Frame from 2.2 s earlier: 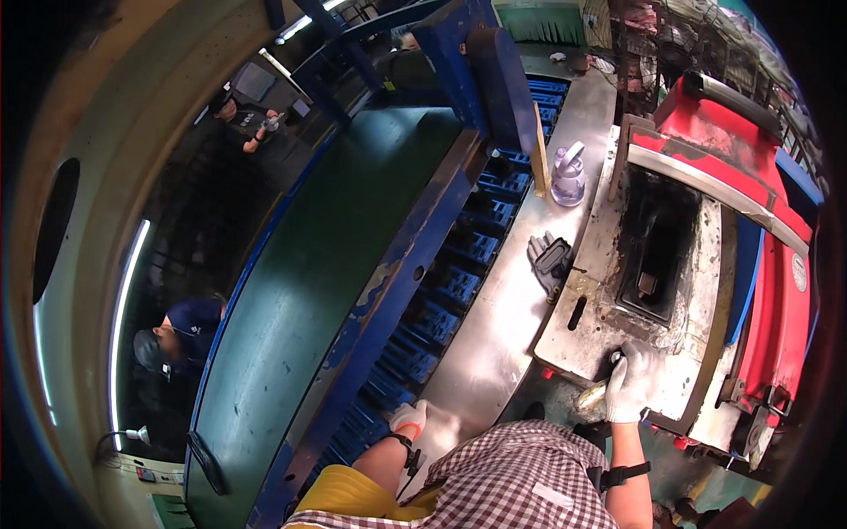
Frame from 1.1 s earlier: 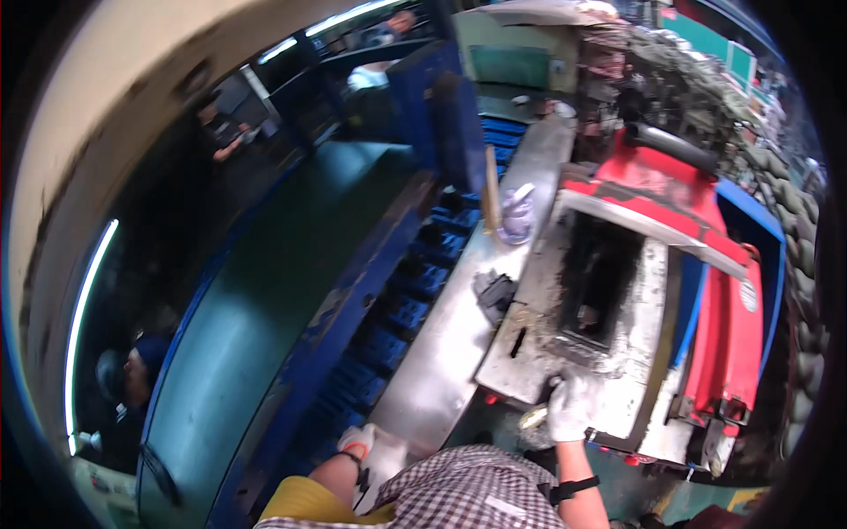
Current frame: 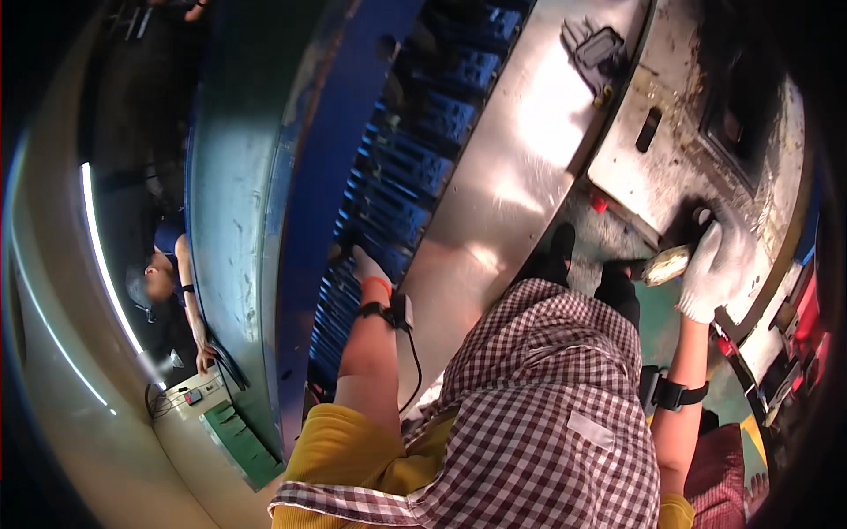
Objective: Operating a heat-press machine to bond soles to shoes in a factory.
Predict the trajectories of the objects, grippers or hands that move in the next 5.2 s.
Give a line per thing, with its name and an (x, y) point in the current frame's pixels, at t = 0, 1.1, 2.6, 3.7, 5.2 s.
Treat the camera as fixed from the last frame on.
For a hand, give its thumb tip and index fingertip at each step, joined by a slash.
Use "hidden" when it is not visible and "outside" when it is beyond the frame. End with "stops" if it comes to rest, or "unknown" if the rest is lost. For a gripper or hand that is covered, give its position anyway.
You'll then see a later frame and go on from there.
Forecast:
black shoe on green last: (347, 241) (502, 184) hidden hidden hidden
red press lid: hidden hidden hidden (793, 129) (746, 75)
left hand: (352, 246)/(367, 260) (468, 240)/(509, 199) unknown
right hand: (717, 223)/(720, 203) (620, 249)/(632, 176) (721, 130)/(744, 107) (762, 253)/(762, 249) (743, 389)/(735, 387)

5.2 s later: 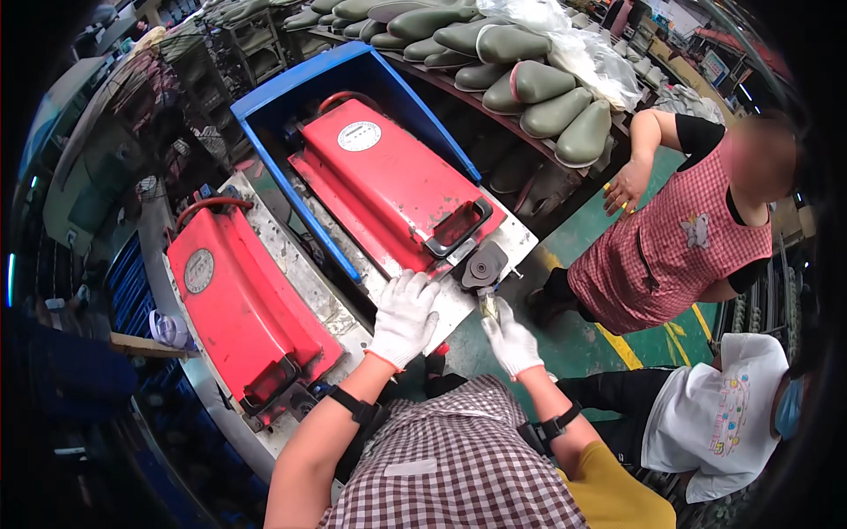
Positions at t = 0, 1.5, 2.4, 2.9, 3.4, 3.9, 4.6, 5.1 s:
black shoe on green last: hidden (336, 307) (328, 321) (327, 333) (351, 329) (364, 329) (255, 377) (286, 508)
left hand: (433, 310)/(437, 286) (295, 303)/(324, 287) (335, 345)/(325, 320) (296, 352)/(298, 294) (326, 312)/(325, 281) (325, 296)/(341, 290) (231, 408)/(249, 360) (278, 510)/(274, 505)
right hand: (490, 315)/(496, 316) (402, 303)/(355, 321) (396, 323)/(349, 354) (431, 357)/(394, 308) (418, 333)/(396, 311) (428, 320)/(403, 314) (311, 374)/(304, 337) (330, 403)/(314, 380)

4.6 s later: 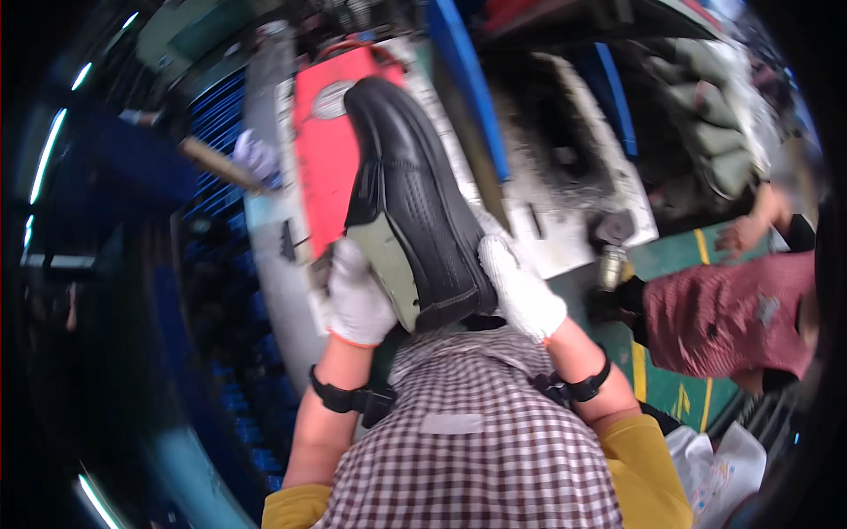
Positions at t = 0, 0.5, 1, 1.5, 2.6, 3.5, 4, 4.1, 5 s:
black shoe on green last: (413, 209) (294, 384) (250, 393) (243, 386) (243, 386) hidden hidden hidden hidden
metal swivel latch with lever: (394, 281) (394, 281) (394, 281) (394, 281) (394, 281) (411, 293) (409, 281) stops
left hand: (343, 239)/(386, 197) (282, 383)/(279, 376) (247, 388)/(233, 403) (356, 387)/(324, 375) (368, 394)/(324, 368) (430, 239)/(414, 232) (434, 246)/(417, 238) stops
right hand: (470, 236)/(459, 200) (428, 286)/(423, 255) (457, 284)/(442, 263) (449, 279)/(437, 259) (441, 276)/(430, 258) (438, 275)/(435, 254) (439, 283)/(441, 269) stops

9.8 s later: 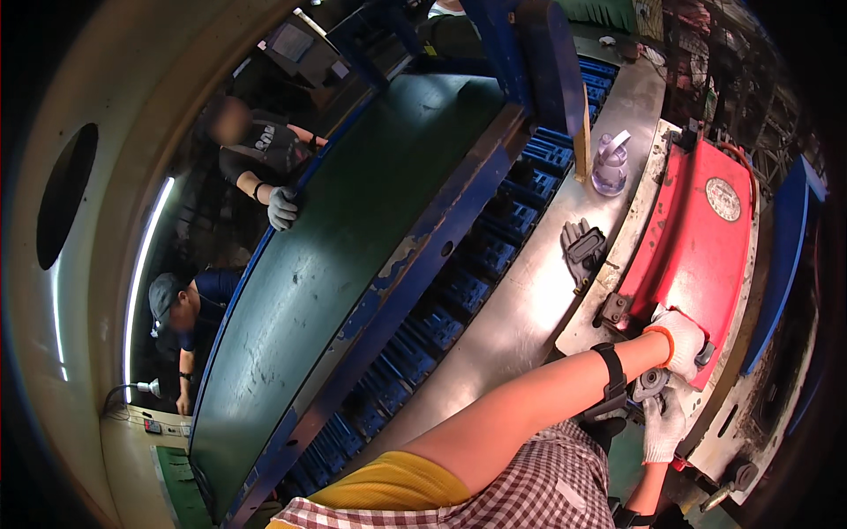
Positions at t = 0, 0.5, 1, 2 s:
black shoe on green last: hidden hidden (350, 397) (393, 356)
left hand: (684, 374)/(678, 355) (521, 357)/(519, 339) (341, 393)/(344, 408) (385, 374)/(390, 372)
right hand: (649, 405)/(658, 390) (657, 407)/(665, 395) (687, 414)/(697, 403) (676, 409)/(688, 397)

